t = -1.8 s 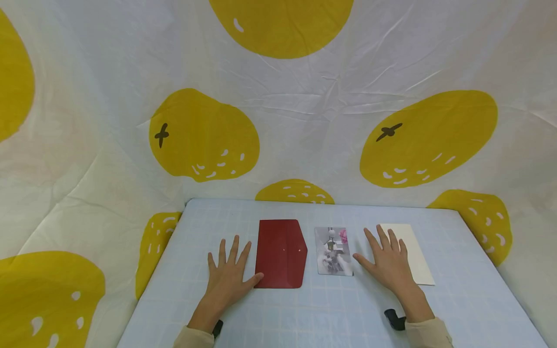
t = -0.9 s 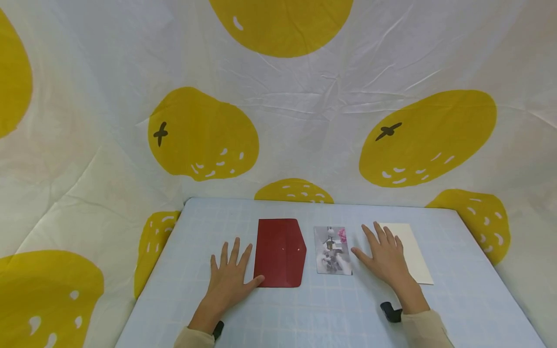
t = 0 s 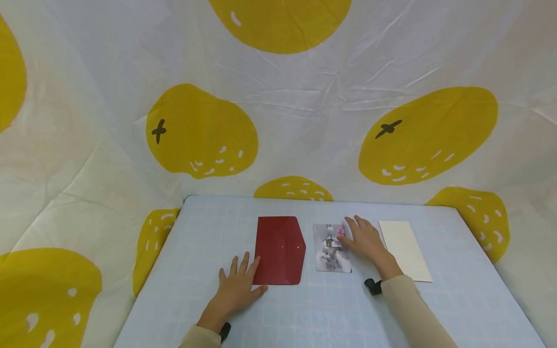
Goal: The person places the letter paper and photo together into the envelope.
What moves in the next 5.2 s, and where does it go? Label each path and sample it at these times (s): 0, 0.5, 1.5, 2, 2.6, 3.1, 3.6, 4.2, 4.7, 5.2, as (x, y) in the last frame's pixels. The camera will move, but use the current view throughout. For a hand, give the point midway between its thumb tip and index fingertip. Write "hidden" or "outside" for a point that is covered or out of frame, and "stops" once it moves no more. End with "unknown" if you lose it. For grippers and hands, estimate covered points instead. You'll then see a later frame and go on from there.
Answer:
printed photo: (332, 248) (332, 248) (332, 249) (331, 249) (333, 248) (331, 246) (321, 243) (311, 241) (304, 242) (300, 244)
right hand: (343, 229) (340, 233) (343, 229) (345, 229) (349, 226) (347, 223) (336, 220) (327, 219) (319, 220) (313, 223)

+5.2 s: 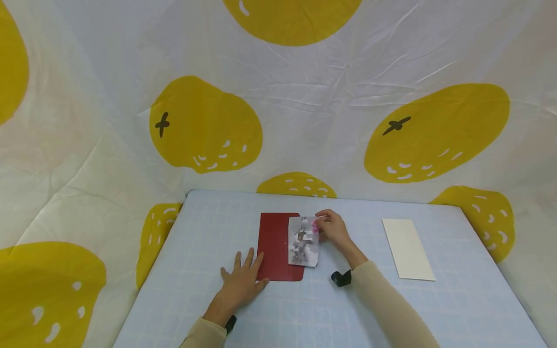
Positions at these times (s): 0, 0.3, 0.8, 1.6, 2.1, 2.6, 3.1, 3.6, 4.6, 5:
printed photo: (303, 241) (301, 242) (301, 243) (296, 242) (294, 243) (292, 244) stops
right hand: (316, 219) (315, 220) (314, 221) (305, 220) (300, 221) (296, 221) (292, 222) (291, 224) (298, 236) (296, 237)

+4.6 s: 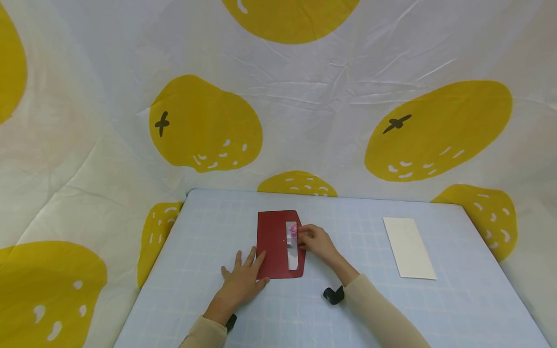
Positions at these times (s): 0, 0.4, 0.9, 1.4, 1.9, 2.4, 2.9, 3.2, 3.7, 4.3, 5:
right hand: (298, 235) (296, 236) (293, 235) (291, 236) (298, 235) (324, 230) (363, 218) (384, 215) (410, 219) (411, 228) (420, 226)

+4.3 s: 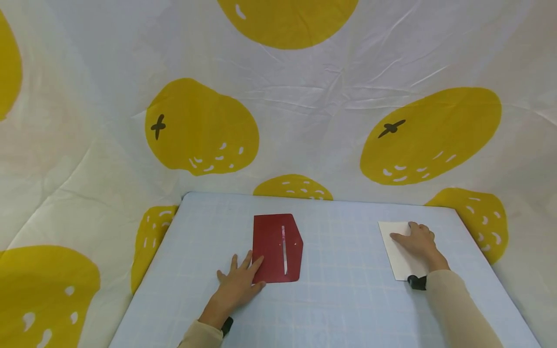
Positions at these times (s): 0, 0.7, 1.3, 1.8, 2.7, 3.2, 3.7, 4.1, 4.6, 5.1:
folded white letter paper: (404, 250) (403, 249) (403, 249) (402, 247) (381, 241) (362, 240) (345, 237) (332, 235) (319, 235) (309, 234)
right hand: (405, 231) (415, 229) (415, 228) (415, 226) (396, 219) (377, 217) (358, 215) (345, 213) (333, 213) (324, 214)

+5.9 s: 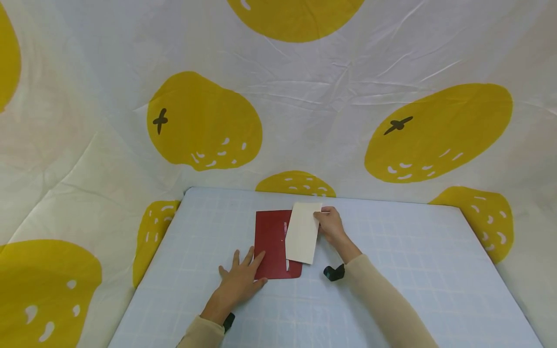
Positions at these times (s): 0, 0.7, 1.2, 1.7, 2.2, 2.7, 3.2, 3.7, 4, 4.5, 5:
folded white letter paper: (303, 232) (299, 238) (296, 242) (296, 244) (295, 244) (294, 244) (292, 242) (290, 241) stops
right hand: (318, 213) (311, 217) (307, 221) (304, 224) (304, 239) (304, 240) (299, 238) (293, 237) (291, 238) (285, 238) (286, 240)

